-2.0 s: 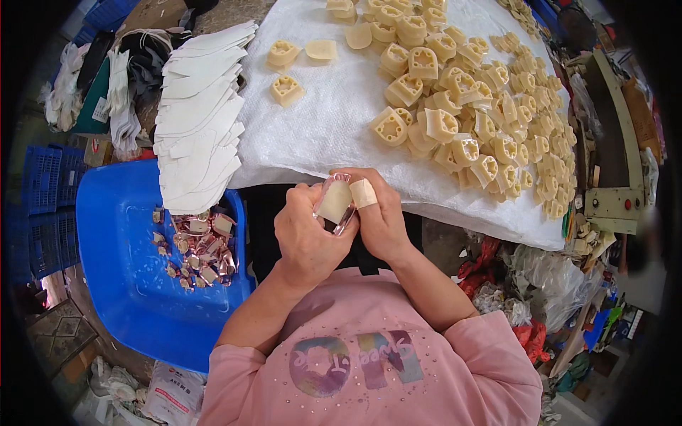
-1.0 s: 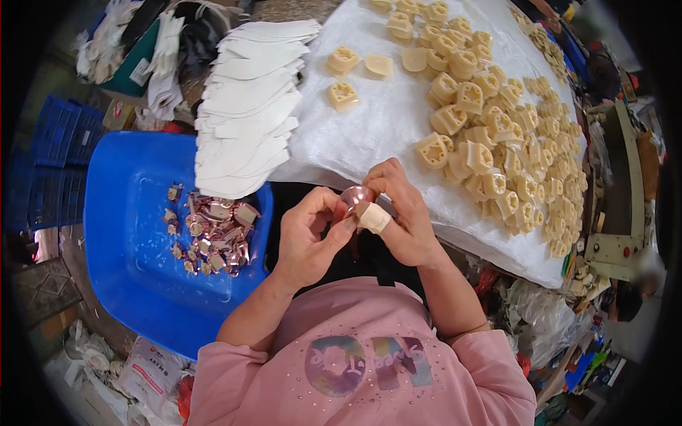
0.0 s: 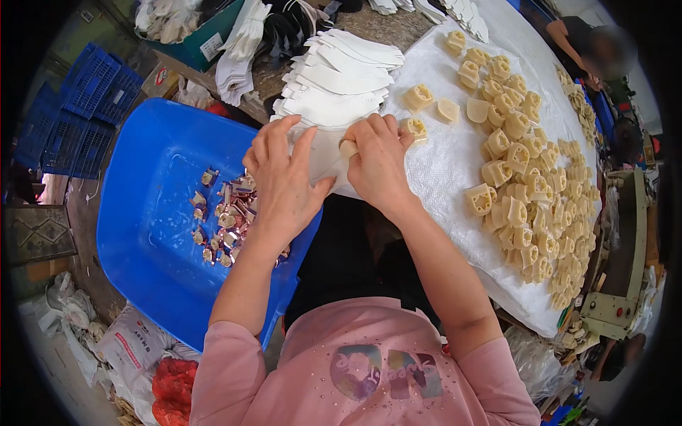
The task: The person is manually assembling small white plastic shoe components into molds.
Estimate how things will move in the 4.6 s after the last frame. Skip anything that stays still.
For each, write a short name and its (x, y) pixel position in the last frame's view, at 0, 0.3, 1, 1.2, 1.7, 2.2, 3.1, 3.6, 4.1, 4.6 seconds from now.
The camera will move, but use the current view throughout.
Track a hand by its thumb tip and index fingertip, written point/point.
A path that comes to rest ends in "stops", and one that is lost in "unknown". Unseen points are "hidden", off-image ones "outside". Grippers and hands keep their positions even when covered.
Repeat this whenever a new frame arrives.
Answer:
beige plastic heel block: (413, 130) (413, 130) (413, 130) (411, 128) (424, 167) (438, 222) (440, 243) (426, 237) (431, 238) (425, 249)
curved white strip with metallic pink face: hidden (327, 186) (353, 175) (354, 176) (359, 190) (373, 204) (413, 226) (414, 232) (422, 239) hidden
left hand: (321, 179)/(316, 131) (321, 177)/(317, 128) (339, 168)/(361, 155) (339, 172)/(359, 155) (343, 188)/(367, 174) (356, 197)/(380, 189) (417, 236)/(426, 220) (412, 235)/(416, 228) (416, 239)/(428, 223) (431, 250)/(418, 248)
right hand: (360, 149)/(351, 141) (341, 183)/(338, 172) (422, 164)/(417, 152) (416, 147)/(421, 128) (428, 204)/(431, 195) (436, 230)/(445, 210) (444, 242)/(462, 238) (437, 259)/(438, 246) (436, 246)/(442, 240) (421, 265)/(422, 261)

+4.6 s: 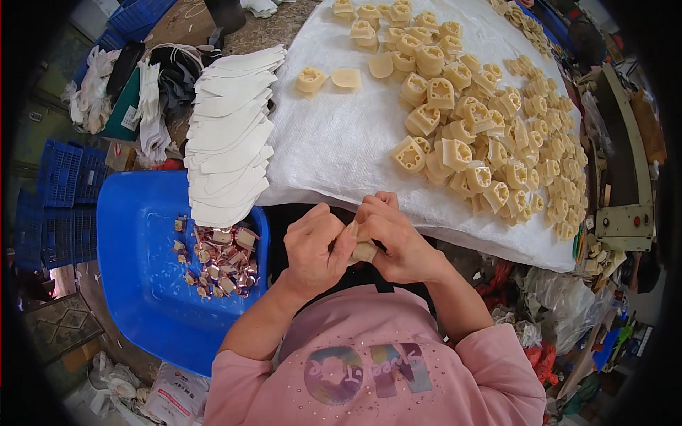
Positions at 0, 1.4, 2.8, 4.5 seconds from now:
beige plastic heel block: (353, 231) (368, 227) (368, 226) (380, 253)
curved white strip with metallic pink face: hidden (372, 219) (370, 214) (377, 266)
left hand: (357, 230)/(345, 232) (359, 239)/(353, 240) (362, 225)/(356, 219) (364, 250)/(365, 195)
right hand: (363, 247)/(355, 244) (392, 225)/(380, 216) (379, 221)/(370, 212) (364, 223)/(354, 229)

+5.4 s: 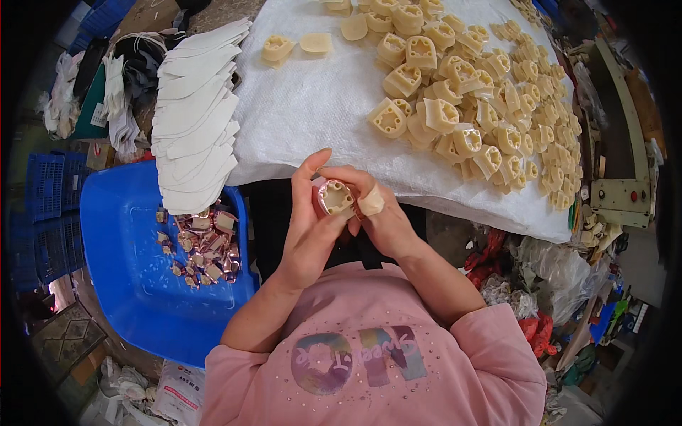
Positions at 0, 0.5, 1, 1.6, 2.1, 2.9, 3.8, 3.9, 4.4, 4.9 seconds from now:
beige plastic heel block: (336, 198) (341, 216) (335, 201) (335, 201) (344, 212) (329, 201) (211, 225) (196, 240) (175, 232) (175, 232)
curved white strip with metallic pink face: (320, 194) (329, 215) (319, 190) (329, 217) (350, 224) (330, 180) (223, 213) (202, 226) hidden hidden
left hand: (335, 206)/(323, 151) (345, 229)/(342, 173) (321, 202)/(324, 151) (340, 215)/(331, 177) (356, 218)/(332, 184) (357, 200)/(320, 185) (227, 220)/(202, 203) (210, 238)/(186, 224) (205, 171)/(189, 146) (233, 156)/(220, 125)
right hand: (360, 189)/(323, 174) (339, 195)/(332, 197) (368, 169)/(356, 165) (353, 172)/(347, 184) (356, 181)/(350, 190) (348, 184)/(334, 175) (277, 148)/(269, 130) (270, 136)/(263, 119) (247, 83)/(246, 76) (212, 114)/(212, 109)

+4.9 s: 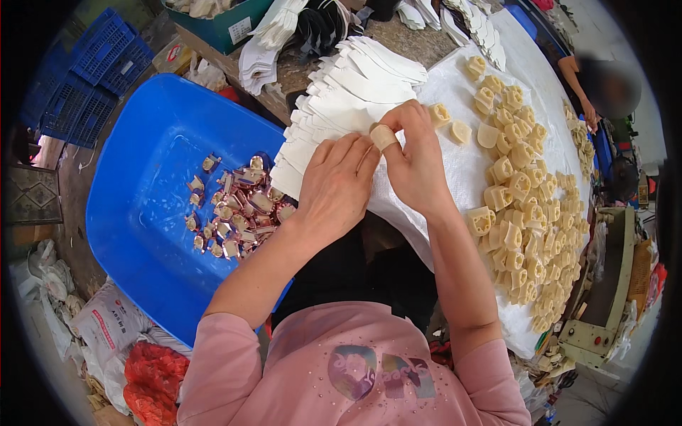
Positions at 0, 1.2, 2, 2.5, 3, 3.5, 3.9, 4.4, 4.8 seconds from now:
beige plastic heel block: (460, 132) hidden (458, 247) (451, 268) (447, 257) (434, 247) (437, 247) (433, 261) (428, 238)
curved white strip with metallic pink face: (377, 115) (387, 189) (387, 210) (429, 240) (425, 243) (421, 240) (426, 244) (425, 236) (423, 230)
left hand: (365, 177)/(376, 146) (381, 194)/(397, 185) (382, 210)/(397, 204) (427, 248)/(443, 236) (426, 250)/(436, 235) (417, 242)/(418, 235) (419, 250)/(429, 238) (433, 260)/(424, 257) (405, 245)/(420, 247)
right hand: (382, 135)/(386, 131) (466, 168)/(456, 145) (444, 253)/(471, 235) (444, 263)/(472, 261) (441, 256)/(461, 251) (437, 265)/(440, 260) (434, 255)/(438, 248) (420, 276)/(427, 269) (425, 266)/(440, 254)

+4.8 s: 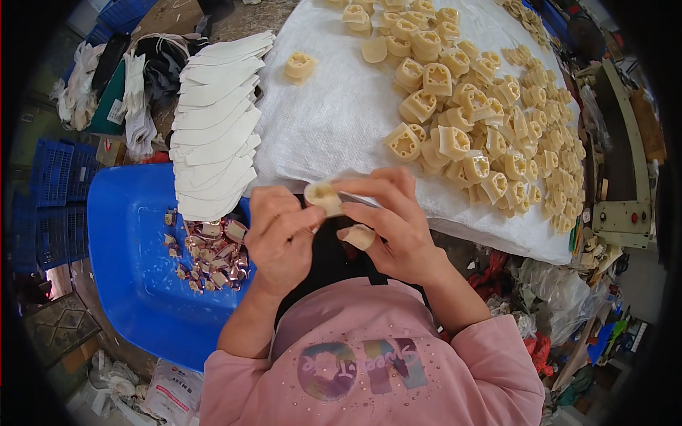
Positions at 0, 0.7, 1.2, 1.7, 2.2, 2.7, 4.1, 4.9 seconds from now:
beige plastic heel block: (324, 199) (359, 217) (360, 229) (354, 218) (357, 214) (363, 212) (350, 216) (351, 207)
curved white strip with metallic pink face: (320, 192) (357, 206) (359, 219) (343, 212) (350, 201) (373, 213) (344, 209) (347, 200)
left hand: (316, 214)/(320, 213) (349, 232)/(351, 228) (349, 231)/(341, 239) (351, 223)/(345, 216) (349, 209)/(345, 202) (358, 221)/(351, 214) (336, 205)/(338, 171) (373, 239)/(343, 162)
right hand: (347, 227)/(345, 211) (385, 214)/(363, 207) (375, 210)/(361, 195) (362, 195)/(351, 177) (366, 207)/(363, 196) (377, 210)/(364, 178) (356, 225)/(335, 197) (348, 215)/(360, 198)

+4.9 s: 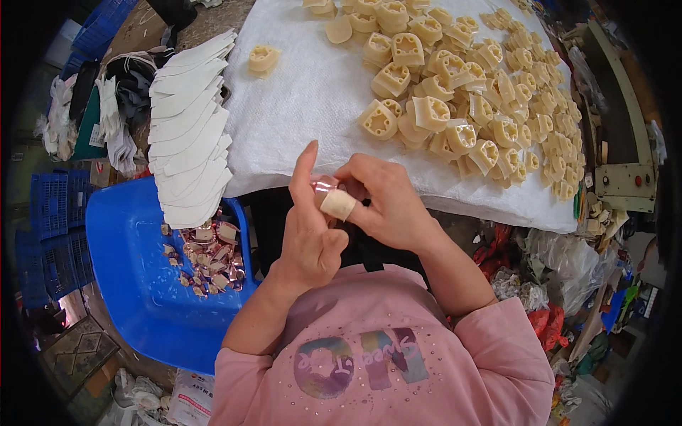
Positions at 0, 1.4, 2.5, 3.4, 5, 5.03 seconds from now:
beige plastic heel block: (327, 195) (335, 196) (185, 240) hidden hidden hidden
beige plastic heel block: (263, 59) (263, 59) (263, 59) (263, 59) (289, 107) (289, 107)
curved white strip with metallic pink face: (323, 189) (337, 174) (187, 250) hidden hidden hidden
left hand: (350, 227)/(312, 149) (356, 196)/(321, 182) (194, 237)/(172, 226) (202, 161)/(189, 151) (259, 161)/(271, 140) (261, 157)/(272, 135)
right hand: (327, 203)/(340, 184) (352, 175)/(334, 173) (254, 116)/(247, 103) (204, 114)/(193, 110) (306, 132)/(284, 109) (303, 132)/(284, 110)

